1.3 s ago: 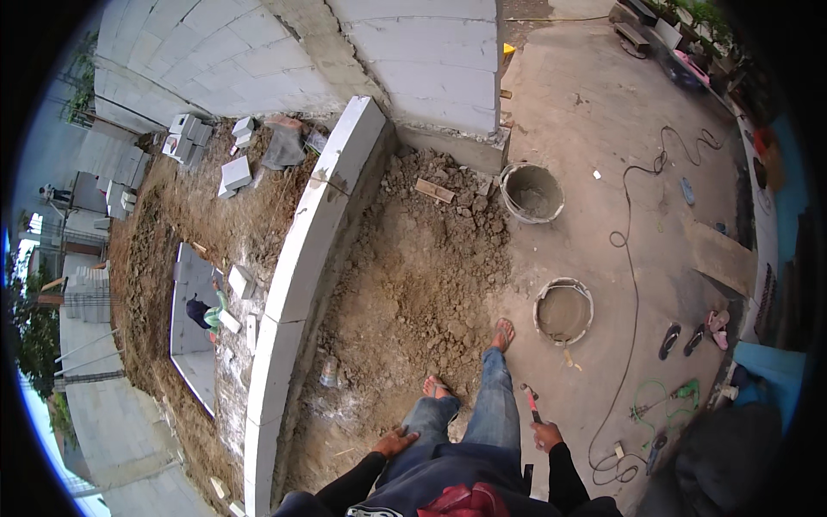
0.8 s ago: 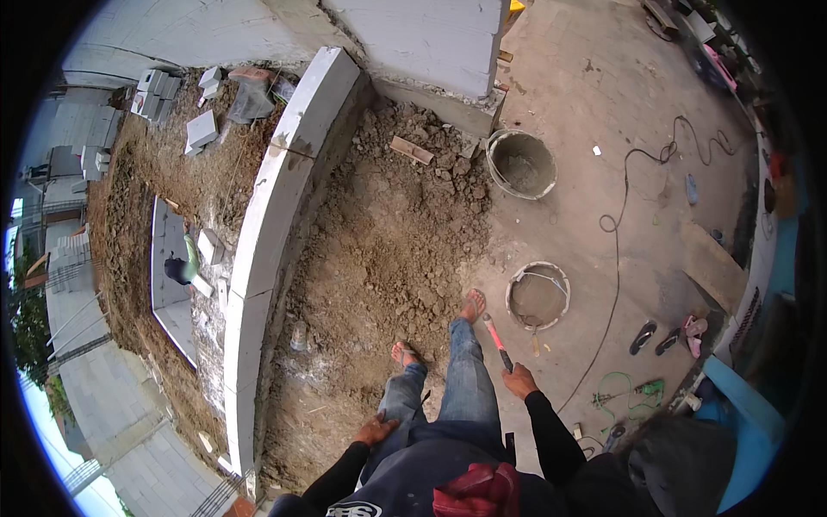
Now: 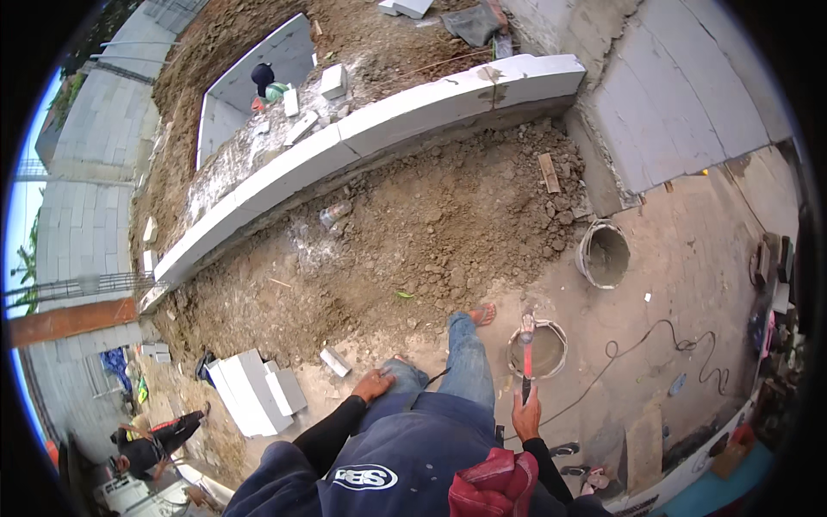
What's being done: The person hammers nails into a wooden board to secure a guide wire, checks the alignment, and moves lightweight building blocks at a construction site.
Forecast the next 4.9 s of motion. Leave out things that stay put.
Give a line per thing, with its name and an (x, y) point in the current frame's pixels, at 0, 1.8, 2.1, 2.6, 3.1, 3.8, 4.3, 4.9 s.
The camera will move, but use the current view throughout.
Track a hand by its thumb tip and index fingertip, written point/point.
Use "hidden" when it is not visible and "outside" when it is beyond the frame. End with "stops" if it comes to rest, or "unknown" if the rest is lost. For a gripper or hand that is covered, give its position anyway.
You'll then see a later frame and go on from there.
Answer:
red-handled claw hammer: (527, 362) (310, 430) (307, 424) (243, 441) (239, 453) (234, 466) hidden hidden
left hand: (394, 377)/(389, 370) (320, 514)/(321, 512) (300, 514)/(303, 511) outside (235, 491)/(240, 489) (215, 423)/(218, 422) (219, 382)/(221, 379) (226, 373)/(226, 368)
right hand: (514, 390)/(524, 383) (316, 436)/(320, 436) (314, 430)/(315, 432) (245, 447)/(250, 445) (299, 486)/(301, 491) (232, 468)/(237, 472) (220, 473)/(224, 477) (216, 468)/(224, 471)

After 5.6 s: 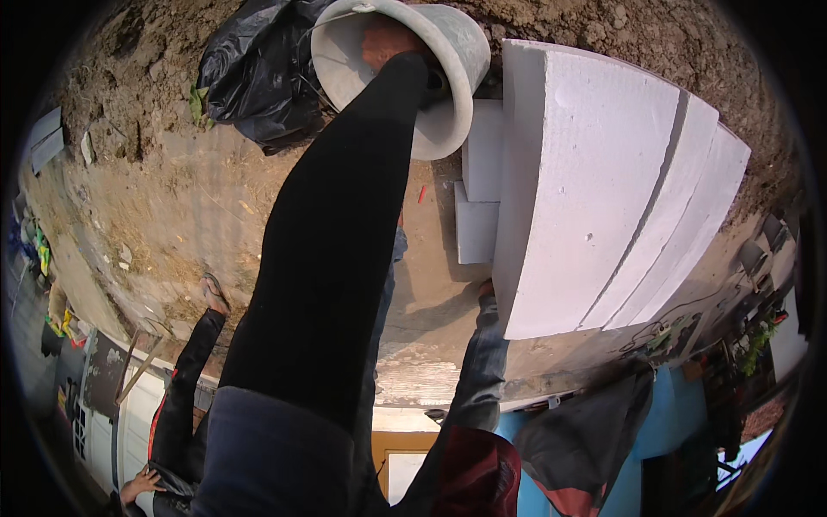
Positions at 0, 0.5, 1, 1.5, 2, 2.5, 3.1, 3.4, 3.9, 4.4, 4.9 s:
red-handled claw hammer: hidden hidden hidden (458, 448) (436, 427) (509, 408) (634, 425) (693, 415) (715, 399) (717, 363) (718, 325)
pale plastic tool bucket: (398, 78) (418, 89) (428, 89) (398, 84) (406, 154) outside (710, 451) (729, 426) (730, 415) (734, 373) (734, 324)
left hand: (418, 25)/(405, 28) (430, 34)/(415, 35) (321, 78)/(328, 69) (321, 72)/(304, 85) (323, 173)/(301, 204) outside (703, 479)/(703, 464) (725, 448)/(722, 437) (741, 424)/(737, 413) (775, 384)/(772, 371) (796, 332)/(791, 322)
right hand: (452, 483)/(477, 464) (456, 484)/(475, 471) (465, 479)/(478, 470) (449, 476)/(463, 470) (447, 474)/(453, 467) (533, 464)/(524, 459) (646, 483)/(643, 478) (702, 471)/(704, 461) (727, 437)/(725, 435) (734, 393)/(734, 391) (738, 345)/(737, 344)

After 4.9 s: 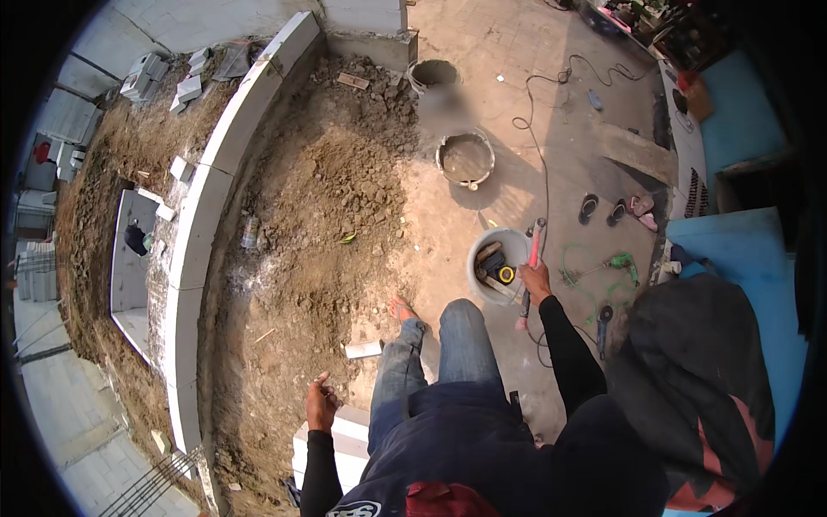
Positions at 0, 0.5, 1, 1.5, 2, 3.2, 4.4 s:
red-handled claw hammer: (531, 265) (501, 232) (507, 245) (504, 228) (498, 224) stops
pale plastic tool bucket: (503, 266) (486, 225) (484, 215) stops
wooden-handled mortar trowel: (472, 180) (472, 180) (472, 180) (472, 180) (472, 180) (472, 180) (456, 172)
left hand: (318, 381)/(326, 374) (387, 339)/(385, 342) (445, 274)/(441, 276) (468, 239)/(462, 240) (467, 256)/(456, 261) (391, 280)/(377, 265) (375, 253)/(366, 239)
right hand: (520, 266)/(525, 260) (493, 229)/(495, 230) (507, 251)/(512, 248) (498, 235)/(498, 233) (486, 233)/(488, 239) (481, 196)/(489, 199) (451, 181)/(457, 191)

